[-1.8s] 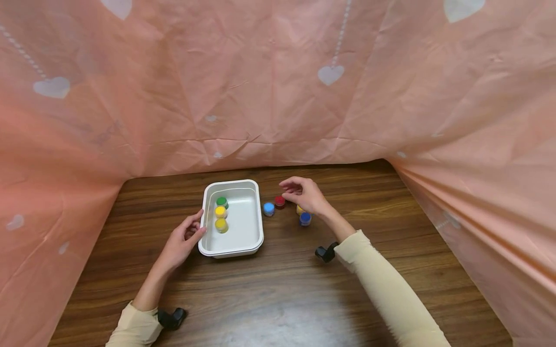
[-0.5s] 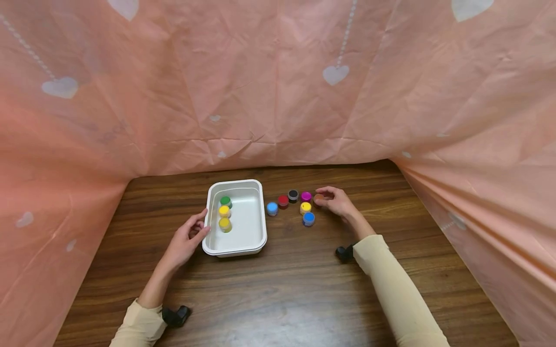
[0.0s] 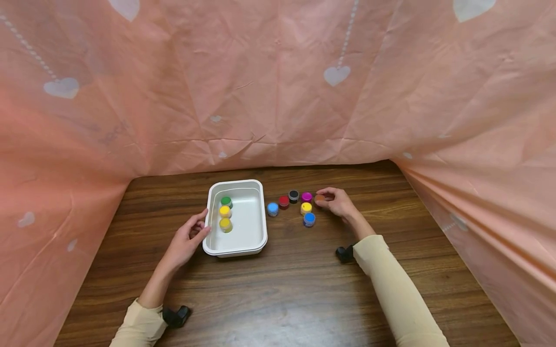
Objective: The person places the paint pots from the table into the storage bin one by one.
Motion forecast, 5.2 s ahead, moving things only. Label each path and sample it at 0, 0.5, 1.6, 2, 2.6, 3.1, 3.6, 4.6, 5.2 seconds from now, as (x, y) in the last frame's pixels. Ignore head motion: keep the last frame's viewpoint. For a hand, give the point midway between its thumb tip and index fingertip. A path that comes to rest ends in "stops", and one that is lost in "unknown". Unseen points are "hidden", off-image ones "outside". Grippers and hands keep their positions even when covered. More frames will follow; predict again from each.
brown-lidded paint pot: (320, 200) (320, 197) (308, 192) (292, 195) (263, 202) (241, 210) (228, 219) (222, 232) (223, 233)
right hand: (321, 197) (323, 194) (309, 188) (294, 192) (264, 201) (242, 208) (230, 216) (223, 231) (224, 234)

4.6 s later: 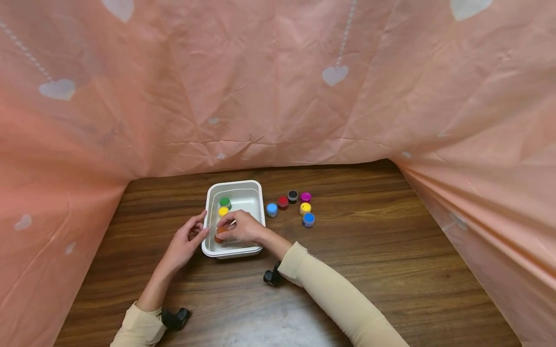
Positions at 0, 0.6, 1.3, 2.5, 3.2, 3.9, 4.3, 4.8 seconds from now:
right hand: (222, 233) (223, 236) (223, 238) (223, 239) (233, 228) (280, 212) (307, 208) (315, 215)

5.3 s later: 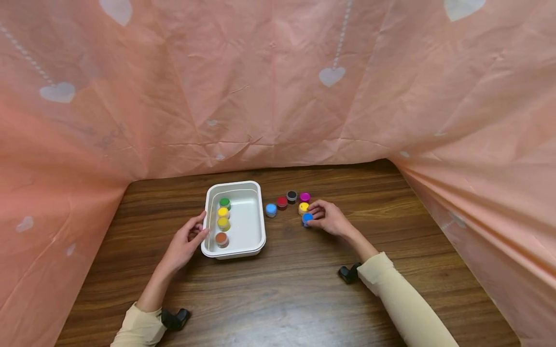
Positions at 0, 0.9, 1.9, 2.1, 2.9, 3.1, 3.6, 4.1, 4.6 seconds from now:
darker blue-lidded paint pot: (308, 220) (308, 214) (295, 204) (289, 202) (254, 195) (247, 195) (233, 196) stops
right hand: (313, 216) (314, 212) (301, 202) (295, 200) (260, 191) (253, 191) (239, 193) stops

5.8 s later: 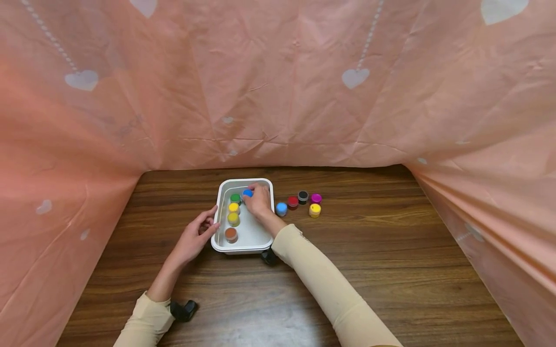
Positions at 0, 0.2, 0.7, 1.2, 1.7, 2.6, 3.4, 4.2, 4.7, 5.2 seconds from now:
right hand: (251, 192) (250, 194) (249, 199) (249, 195) (250, 197) (311, 193) (321, 202) (317, 208) stops

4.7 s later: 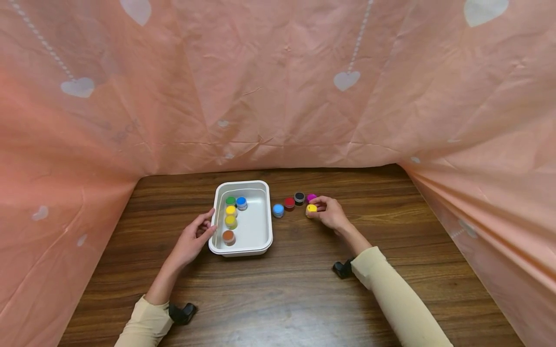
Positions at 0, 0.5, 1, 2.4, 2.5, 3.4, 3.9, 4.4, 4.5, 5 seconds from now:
yellow-lidded paint pot: (311, 210) (310, 208) (299, 204) (263, 192) (262, 191) (252, 198) stops
right hand: (314, 209) (312, 206) (301, 202) (267, 190) (266, 189) (255, 195) (254, 198) stops

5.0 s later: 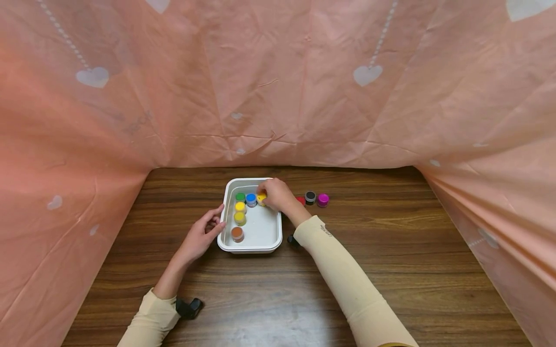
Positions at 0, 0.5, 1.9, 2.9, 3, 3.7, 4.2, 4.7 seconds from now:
magenta-lidded paint pot: (323, 200) (323, 200) hidden (324, 200) (324, 200) (324, 198) (323, 194) (315, 191)
right hand: (265, 198) (264, 196) (313, 189) (326, 198) (326, 198) (327, 196) (325, 192) (317, 189)

